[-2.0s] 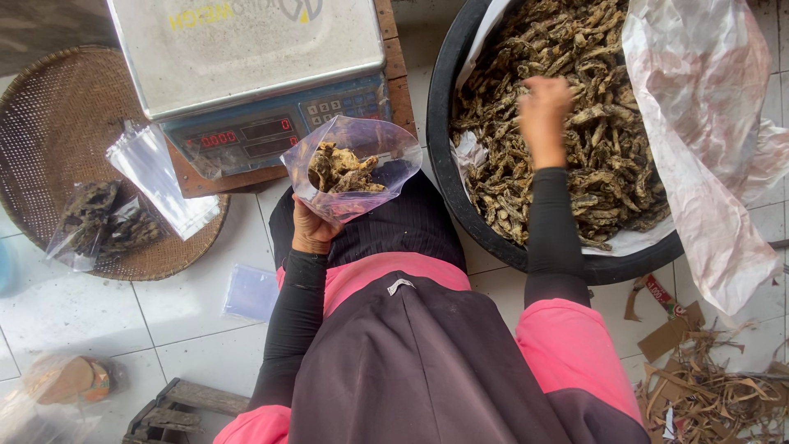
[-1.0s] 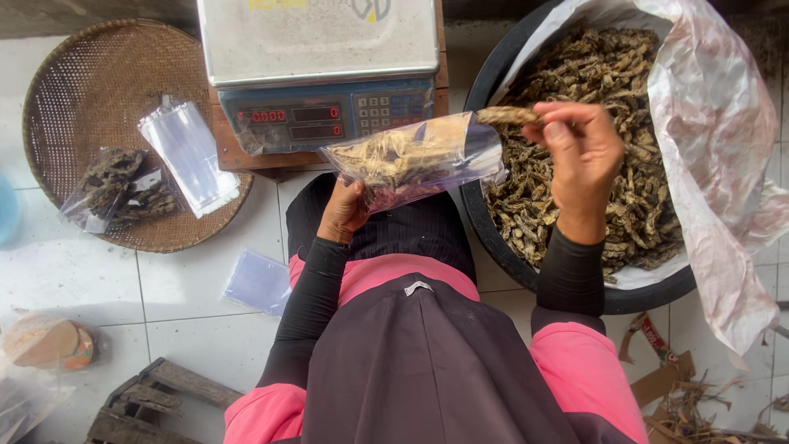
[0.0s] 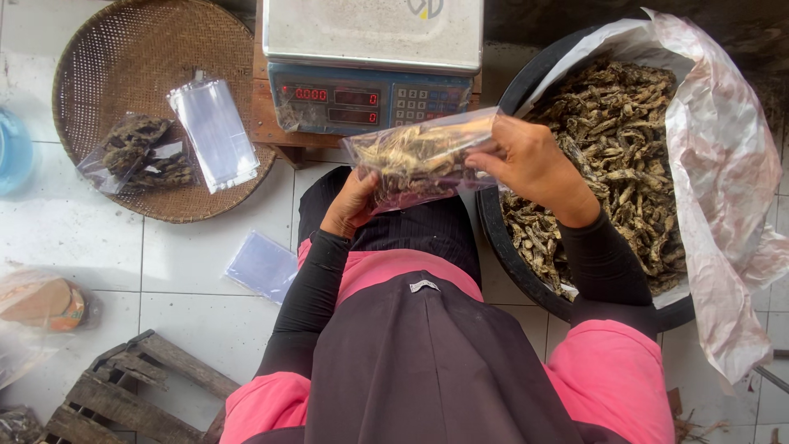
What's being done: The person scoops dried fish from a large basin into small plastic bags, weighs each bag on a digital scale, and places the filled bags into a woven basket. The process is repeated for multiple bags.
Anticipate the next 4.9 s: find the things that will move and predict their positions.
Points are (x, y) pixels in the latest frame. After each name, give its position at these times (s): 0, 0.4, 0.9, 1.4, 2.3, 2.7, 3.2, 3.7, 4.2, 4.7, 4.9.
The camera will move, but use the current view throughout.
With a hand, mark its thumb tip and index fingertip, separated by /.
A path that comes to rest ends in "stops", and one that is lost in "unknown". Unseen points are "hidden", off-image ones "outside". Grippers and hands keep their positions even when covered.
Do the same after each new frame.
clear plastic bag full of dried fish: (422, 160) (399, 92) (352, 2) stops
small slender dried fish: hidden hidden hidden hidden hidden hidden hidden hidden (530, 115) outside outside
left hand: (375, 171)/(393, 151) (311, 68)/(332, 76) outside outside (214, 185)/(203, 177) (224, 174)/(216, 167) (228, 174)/(224, 169) (234, 177)/(230, 170) (243, 174)/(241, 168) (229, 177)/(226, 171) (225, 180)/(223, 175)
right hand: (467, 161)/(482, 143) (448, 73)/(460, 51) outside outside (582, 148)/(588, 141) (572, 147)/(573, 143) (530, 137)/(528, 130) (521, 131)/(531, 125) (543, 110)/(545, 104) outside outside

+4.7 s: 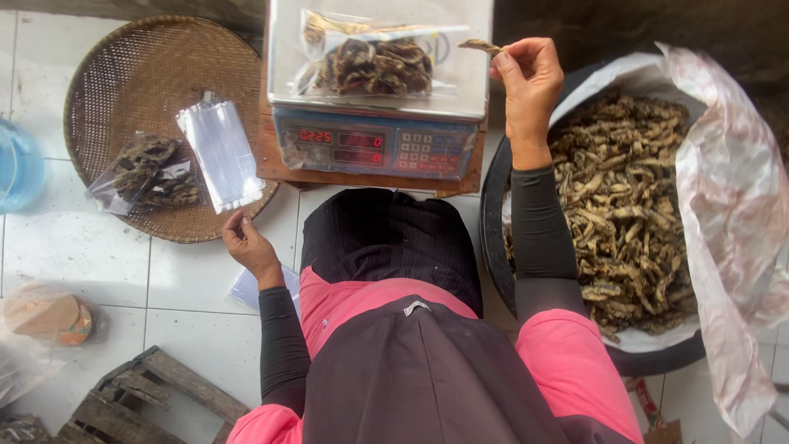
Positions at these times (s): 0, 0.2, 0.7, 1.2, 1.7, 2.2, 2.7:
small slender dried fish: (481, 47) (453, 37) (427, 37) (423, 40) hidden hidden hidden
left hand: (244, 219)/(241, 213) (240, 222)/(237, 216) (242, 226)/(240, 221) (243, 225)/(241, 221) (244, 229)/(242, 224) (245, 229)/(243, 224) (300, 189)/(289, 180)
right hand: (501, 52)/(511, 52) (469, 41)/(472, 36) (441, 43)/(444, 37) (440, 44)/(442, 36) (465, 54)/(453, 46) (577, 184)/(582, 177) (549, 212)/(547, 207)

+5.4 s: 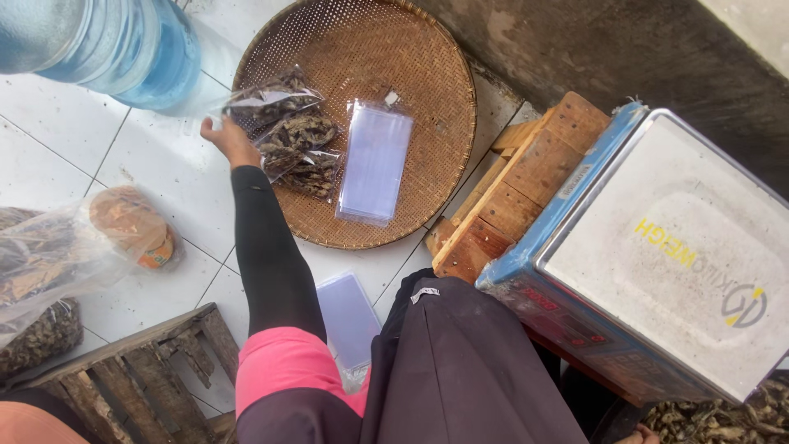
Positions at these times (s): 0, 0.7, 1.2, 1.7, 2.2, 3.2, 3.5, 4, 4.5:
clear plastic bag full of dried fish: (271, 104) (308, 118) stops
small clear plastic bag: hidden hidden hidden hidden (349, 197) outside outside outside outside
left hand: (216, 113)/(210, 110) (392, 215)/(358, 202) (378, 203)/(334, 203) (368, 201)/(352, 196) (354, 222)/(312, 206) outside outside outside outside
right hand: (655, 425)/(649, 421) outside outside outside outside/(640, 443) outside outside outside outside

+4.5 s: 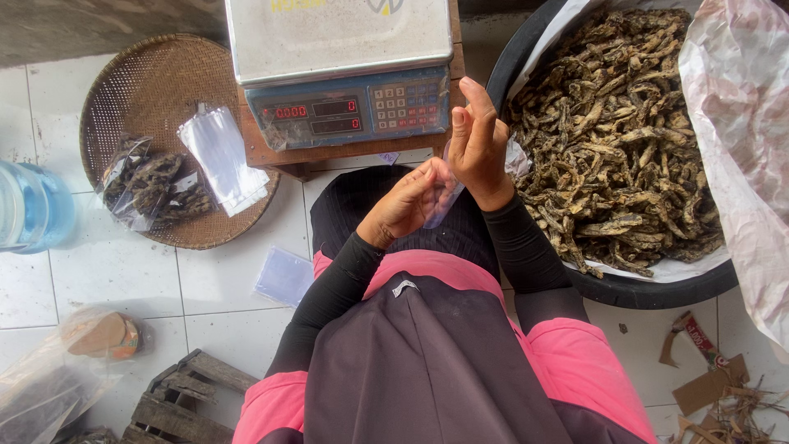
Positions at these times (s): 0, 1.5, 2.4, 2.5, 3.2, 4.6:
left hand: (430, 170)/(441, 178) (430, 176)/(434, 180) (432, 178)/(435, 178) (426, 176)/(432, 176) (433, 181)/(434, 179) (436, 190)/(433, 175)
right hand: (459, 108)/(469, 83) (443, 114)/(451, 91) (438, 113)/(446, 92) (437, 113)/(445, 94) (437, 112)/(445, 91) (426, 125)/(431, 103)

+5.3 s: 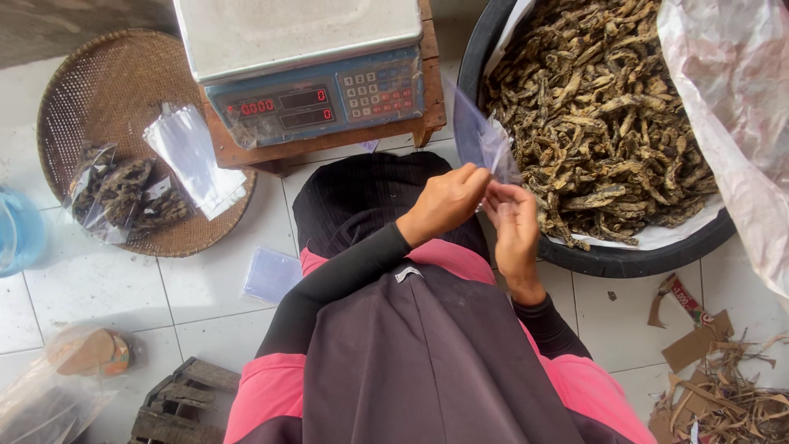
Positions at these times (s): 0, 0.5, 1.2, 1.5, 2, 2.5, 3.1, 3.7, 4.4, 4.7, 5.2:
small clear plastic bag: (481, 138) (547, 118) (497, 126) (460, 128) (509, 114) (487, 100) (473, 90) (474, 93) (477, 87) (486, 80) (484, 76)
long curved dried fish: hidden hidden hidden hidden hidden hidden (615, 129) (577, 117) (583, 110) (605, 104) (465, 73)
left hand: (482, 190)/(480, 185) (525, 196)/(532, 188) (469, 129)/(450, 80) (421, 98)/(435, 51) (503, 66)/(492, 45) (459, 36)/(483, 41) (444, 29)/(471, 36) (444, 33)/(468, 39) (438, 33)/(458, 40) (438, 36)/(450, 42) (436, 23)/(455, 17)
right hand: (506, 202)/(502, 183) (549, 175)/(552, 148) (488, 117)/(487, 80) (440, 126)/(442, 82) (504, 149)/(504, 120) (589, 107)/(610, 93) (648, 148)/(647, 139) (584, 118)/(605, 100) (601, 125)/(604, 120) (641, 142)/(647, 136) (558, 111)/(554, 109)

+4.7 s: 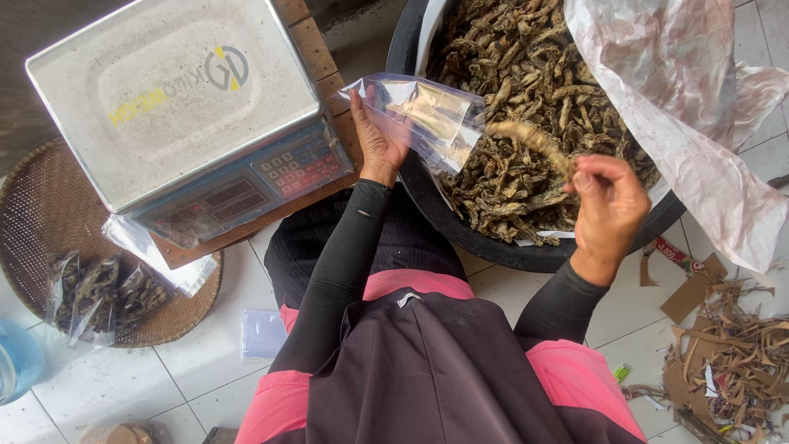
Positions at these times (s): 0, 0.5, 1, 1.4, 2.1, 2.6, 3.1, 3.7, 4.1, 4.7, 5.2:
small clear plastic bag: (419, 118) (415, 119) (408, 123) (426, 114) (441, 161) (439, 220) (423, 225) (383, 222) (388, 214) (402, 212) (414, 222)
long curved dried fish: (533, 142) (395, 122) (380, 110) (397, 98) (401, 136) (404, 199) (392, 208) (352, 220) (357, 218) (372, 213) (392, 212)
thick pale dried fish: hidden hidden hidden (545, 138) (433, 161) (408, 223) (393, 231) (353, 237) (359, 236) (367, 234) (372, 234)
brown dried fish: hidden hidden hidden hidden hidden hidden hidden hidden (463, 130) (497, 200) (432, 237)
left hand: (355, 97)/(375, 87) (348, 89)/(370, 67) (338, 93)/(373, 65) (353, 88)/(372, 67) (346, 119)/(385, 113) (383, 194)/(398, 182) (363, 200)/(385, 194) (319, 218)/(345, 209) (321, 217)/(351, 203) (333, 211)/(356, 196) (361, 204)/(371, 194)
right hand: (579, 171)/(583, 165) (492, 148)/(488, 148) (502, 92)/(508, 84) (560, 164)/(574, 165) (470, 198)/(463, 182) (452, 244)/(425, 226) (434, 252)/(396, 233) (433, 104)/(435, 83) (476, 128)/(482, 116) (525, 197)/(535, 184) (461, 238)/(455, 224)

